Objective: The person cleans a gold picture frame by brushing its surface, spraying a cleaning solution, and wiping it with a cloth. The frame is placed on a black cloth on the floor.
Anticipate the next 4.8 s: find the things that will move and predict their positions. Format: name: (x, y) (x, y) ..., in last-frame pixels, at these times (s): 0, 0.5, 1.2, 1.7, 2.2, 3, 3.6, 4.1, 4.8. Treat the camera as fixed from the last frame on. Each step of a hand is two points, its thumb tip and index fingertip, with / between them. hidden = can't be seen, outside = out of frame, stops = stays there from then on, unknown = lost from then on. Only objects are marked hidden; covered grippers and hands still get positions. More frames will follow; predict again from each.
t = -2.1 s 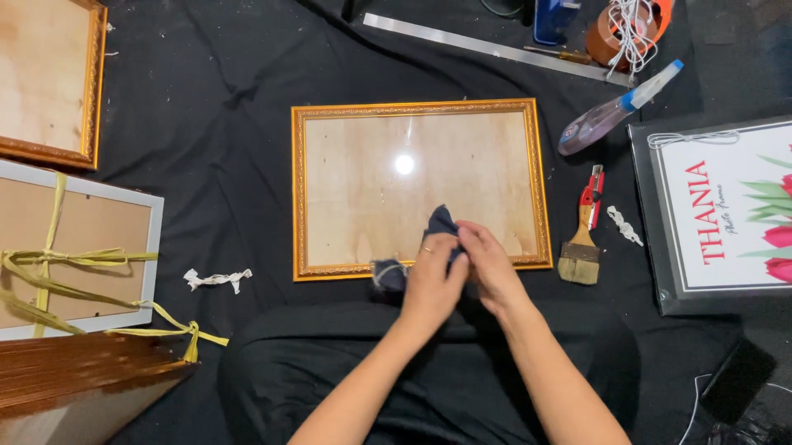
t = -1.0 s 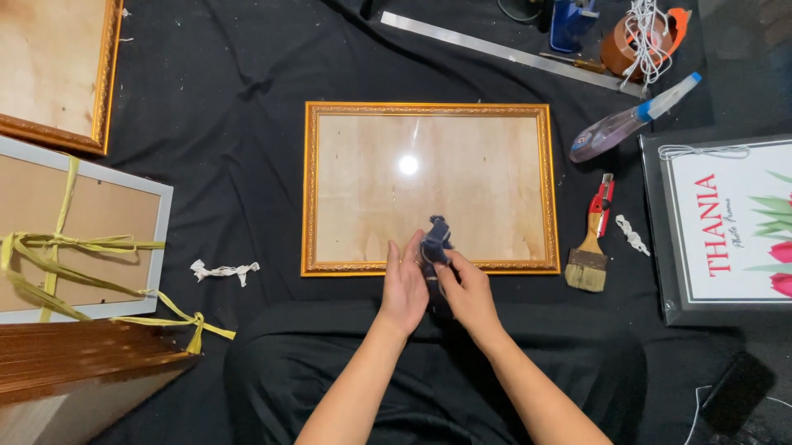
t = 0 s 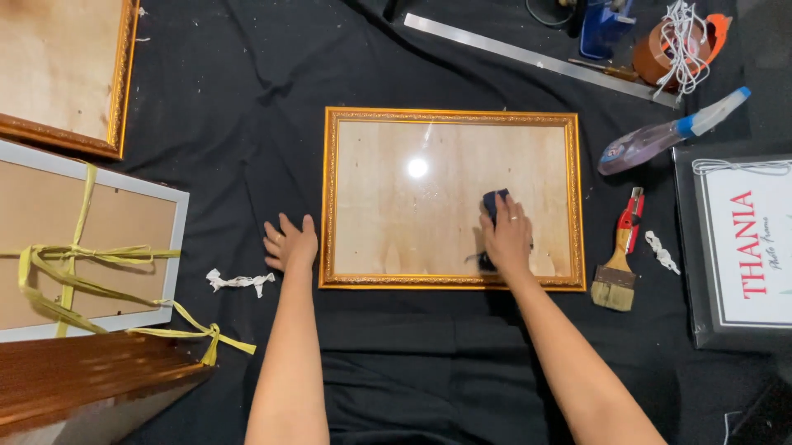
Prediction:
dark blue wiping cloth: (495, 220) (395, 227) (432, 227) (536, 249) (367, 267) (435, 261) (543, 234) (372, 229) (455, 196)
left hand: (306, 215)/(281, 217) (325, 220)/(284, 217) (331, 217)/(285, 212) stops
right hand: (485, 216)/(498, 197) (367, 223)/(356, 203) (421, 238)/(415, 206) (545, 259)/(526, 245) (338, 271)/(319, 265) (435, 271)/(419, 262) (548, 227)/(544, 209) (352, 228)/(337, 209) (452, 183)/(446, 173)

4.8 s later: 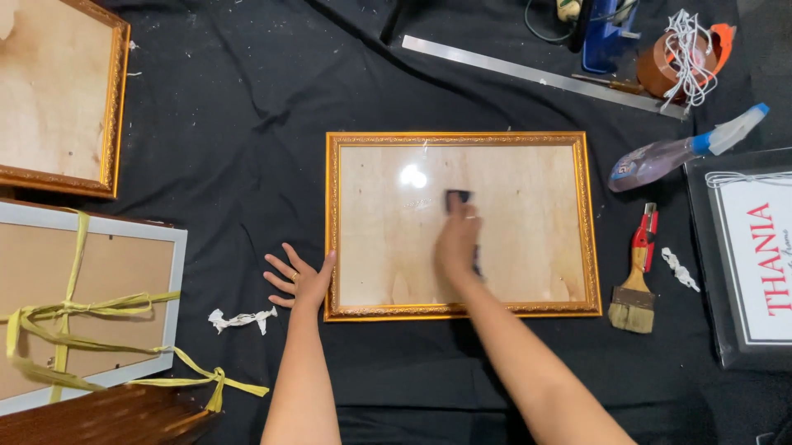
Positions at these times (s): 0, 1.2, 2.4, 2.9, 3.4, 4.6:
dark blue wiping cloth: (460, 220) (393, 167) (367, 253) (412, 151) (437, 222) (519, 279)
right hand: (457, 207)/(450, 196) (387, 161)/(376, 145) (365, 269)/(339, 251) (413, 163)/(404, 149) (451, 230)/(431, 222) (538, 292)/(509, 285)

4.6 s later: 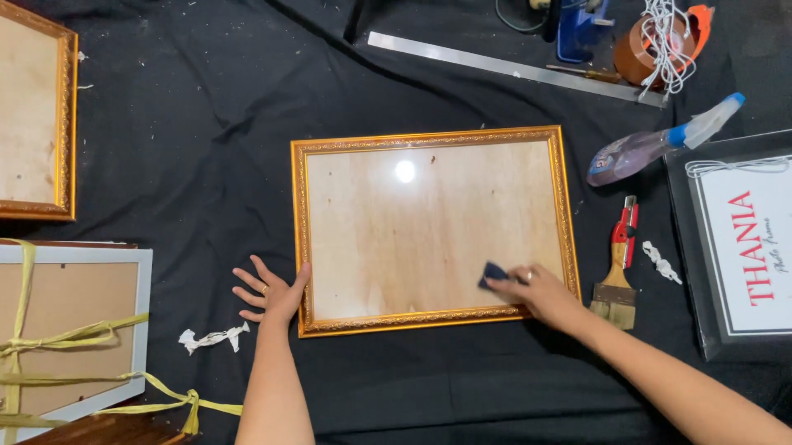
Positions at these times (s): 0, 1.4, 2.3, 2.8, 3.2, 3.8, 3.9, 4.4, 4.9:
dark blue wiping cloth: (500, 279) (535, 161) (541, 169) (499, 179) (499, 179) (489, 167) (510, 170) (438, 165) (318, 181)
right hand: (519, 292)/(490, 286) (540, 154)/(542, 130) (544, 161)/(549, 139) (442, 162)/(444, 154) (438, 157)/(442, 158) (490, 178)/(485, 156) (515, 169)/(507, 151) (423, 170)/(431, 152) (320, 192)/(302, 176)

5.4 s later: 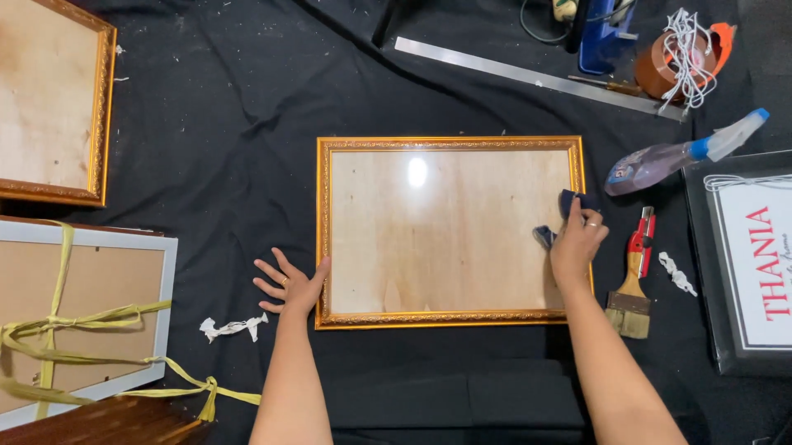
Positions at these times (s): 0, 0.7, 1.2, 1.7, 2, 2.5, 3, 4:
dark blue wiping cloth: (564, 214) (378, 233) (542, 242) (356, 271) (556, 266) (365, 270) (560, 280) (431, 234)
right hand: (569, 227)/(575, 200) (384, 248)/(371, 226) (533, 258)/(544, 233) (364, 283)/(347, 266) (568, 274)/(559, 255) (374, 296)/(357, 269) (572, 292)/(567, 282) (436, 241)/(427, 220)

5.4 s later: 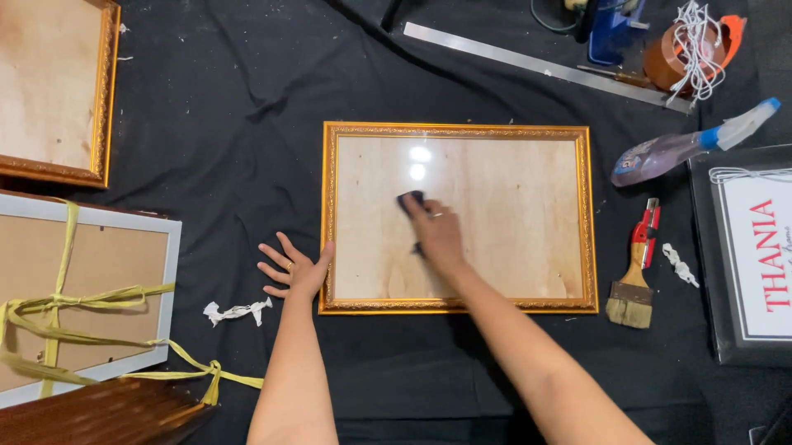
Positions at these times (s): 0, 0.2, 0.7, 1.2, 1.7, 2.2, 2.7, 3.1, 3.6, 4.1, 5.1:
dark blue wiping cloth: (413, 211) (549, 199) (343, 220) (566, 169) (347, 155) (359, 295) (346, 150) (419, 156) (570, 166) (447, 157) (364, 270)
right hand: (418, 221)/(411, 199) (551, 192)/(546, 182) (345, 236)/(331, 215) (568, 177)/(582, 156) (348, 168)/(341, 143) (362, 308)/(351, 299) (347, 152)/(341, 146) (423, 158)/(413, 141) (573, 163)/(578, 148) (436, 157)/(444, 140) (360, 279)/(343, 265)

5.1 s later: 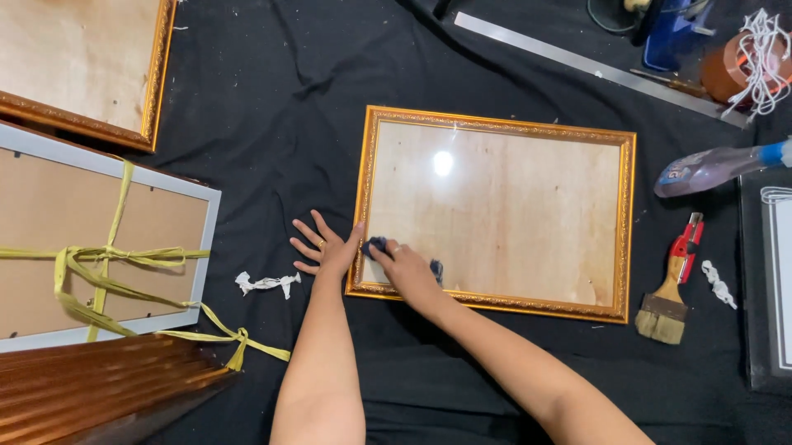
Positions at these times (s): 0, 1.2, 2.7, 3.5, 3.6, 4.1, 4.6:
dark blue wiping cloth: (391, 256) (610, 301) (411, 150) (449, 289) (490, 293) (604, 288) (610, 164)
right hand: (387, 264)/(371, 249) (616, 308)/(604, 302) (390, 141)/(384, 130) (435, 293)/(427, 291) (477, 299)/(471, 297) (612, 293)/(606, 288) (619, 168)/(617, 158)

